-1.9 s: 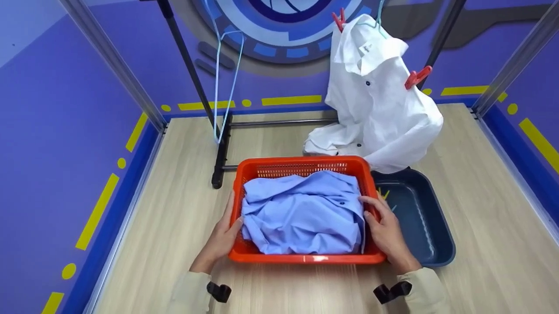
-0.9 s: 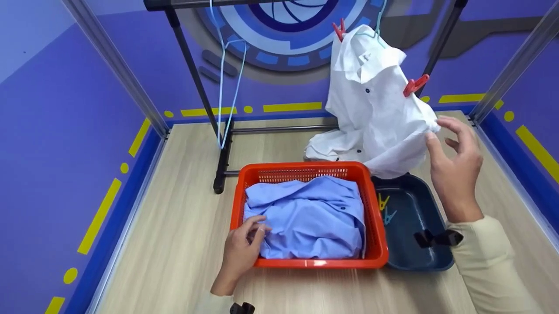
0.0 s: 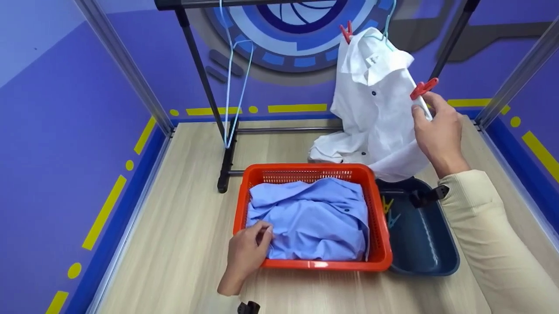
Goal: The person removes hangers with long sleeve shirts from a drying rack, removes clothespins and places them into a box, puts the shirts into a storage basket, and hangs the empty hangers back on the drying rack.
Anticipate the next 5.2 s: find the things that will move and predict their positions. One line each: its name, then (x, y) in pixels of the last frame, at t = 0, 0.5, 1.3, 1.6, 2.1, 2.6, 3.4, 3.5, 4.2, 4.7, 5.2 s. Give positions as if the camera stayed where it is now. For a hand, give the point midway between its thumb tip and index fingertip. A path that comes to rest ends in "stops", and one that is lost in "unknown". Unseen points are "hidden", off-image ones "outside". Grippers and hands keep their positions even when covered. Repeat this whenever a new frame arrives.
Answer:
white long sleeve shirt: (381, 112) (378, 111) (378, 104) (378, 104) (378, 105) (377, 102) (370, 107) (368, 107) (359, 117) (348, 127) (341, 142)
light teal wire hanger: (385, 40) (383, 40) (387, 30) (388, 30) (387, 30) (388, 28) (376, 36) (374, 36) (357, 55) (339, 77) (326, 101)
red clothespin: (424, 89) (421, 89) (425, 81) (427, 81) (429, 85) (429, 83) (424, 99) (424, 100) (412, 119) (398, 141) (387, 163)
red clothespin: (348, 32) (345, 32) (347, 21) (346, 21) (345, 20) (343, 15) (326, 21) (323, 21) (294, 32) (277, 55) (266, 78)
right hand: (420, 101) (414, 112) (417, 108) (418, 108) (420, 112) (422, 110) (414, 126) (413, 128) (394, 141) (382, 160) (375, 184)

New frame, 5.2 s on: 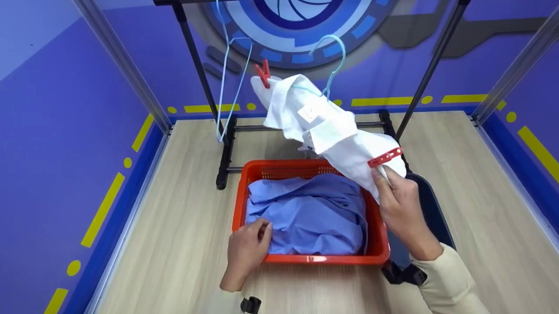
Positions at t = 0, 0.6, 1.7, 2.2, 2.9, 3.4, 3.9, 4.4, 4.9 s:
white long sleeve shirt: (339, 138) (335, 156) (338, 170) (335, 174) stops
light teal wire hanger: (324, 97) (313, 122) (304, 147) (296, 157) (283, 171) stops
red clothespin: (384, 158) (372, 181) (357, 202) (352, 207) (345, 213) (345, 214) (348, 213) stops
red clothespin: (264, 74) (257, 104) (252, 131) (248, 139) (240, 154) stops
left hand: (275, 229) (274, 229) (271, 202) (279, 177) (290, 178) stops
right hand: (372, 179) (363, 203) (349, 218) (347, 224) (342, 232) (339, 224) (344, 219) (346, 215) (350, 214)

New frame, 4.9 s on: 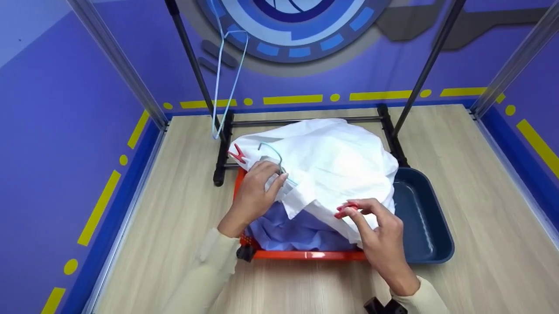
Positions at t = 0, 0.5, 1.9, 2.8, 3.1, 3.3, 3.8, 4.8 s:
light teal wire hanger: (281, 170) (281, 171) (276, 175) (273, 175) (273, 178) (271, 178) (272, 180) (264, 193)
red clothespin: (348, 210) (365, 205) (405, 204) (399, 226) (398, 232) stops
left hand: (289, 178) (289, 180) (285, 182) (283, 184) (283, 184) (282, 185) (281, 187) (273, 189)
right hand: (348, 211) (368, 205) (410, 197) (399, 227) (398, 233) stops

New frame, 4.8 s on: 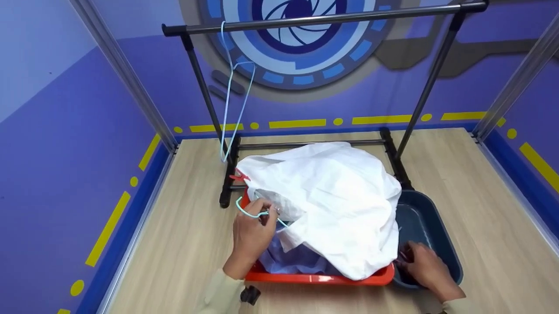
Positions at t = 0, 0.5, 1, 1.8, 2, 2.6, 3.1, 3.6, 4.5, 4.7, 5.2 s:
white long sleeve shirt: (334, 203) (334, 203) (335, 204) (332, 204) (332, 204) (328, 208) (326, 212) (324, 216) (324, 214) (325, 212) (327, 210)
light teal wire hanger: (268, 215) (270, 212) (275, 210) stops
red clothespin: (239, 178) (243, 170) (253, 158) (256, 152) (257, 150) (258, 149) (257, 146) (254, 145) (264, 147) (267, 145) (273, 147)
left hand: (278, 211) (281, 210) (286, 205) stops
right hand: (404, 261) (405, 254) (408, 211) (347, 172) (330, 167) (289, 161) (270, 157) (261, 151) (270, 142) (272, 141) (281, 143)

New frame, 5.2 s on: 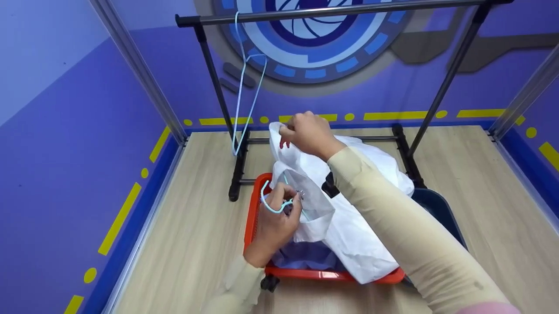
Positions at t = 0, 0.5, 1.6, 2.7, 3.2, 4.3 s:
red clothespin: (285, 141) (290, 143) (311, 145) (334, 152) (343, 154) (359, 169)
right hand: (293, 137) (298, 143) (318, 148) (341, 157) (349, 159) (366, 171)

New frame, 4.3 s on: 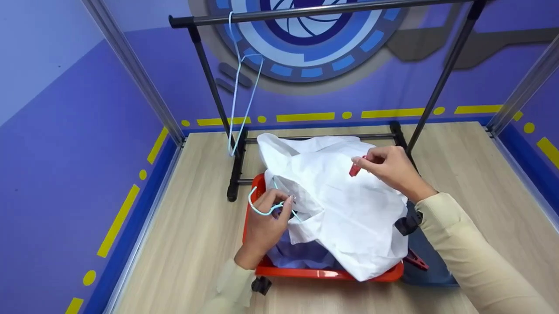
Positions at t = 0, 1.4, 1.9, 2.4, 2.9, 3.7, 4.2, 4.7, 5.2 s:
red clothespin: (356, 167) (389, 181) (406, 186) (416, 195) (412, 212) (412, 233) stops
right hand: (363, 169) (400, 182) (418, 187) (427, 195) (419, 214) (419, 236) (430, 209) (404, 197) (363, 203)

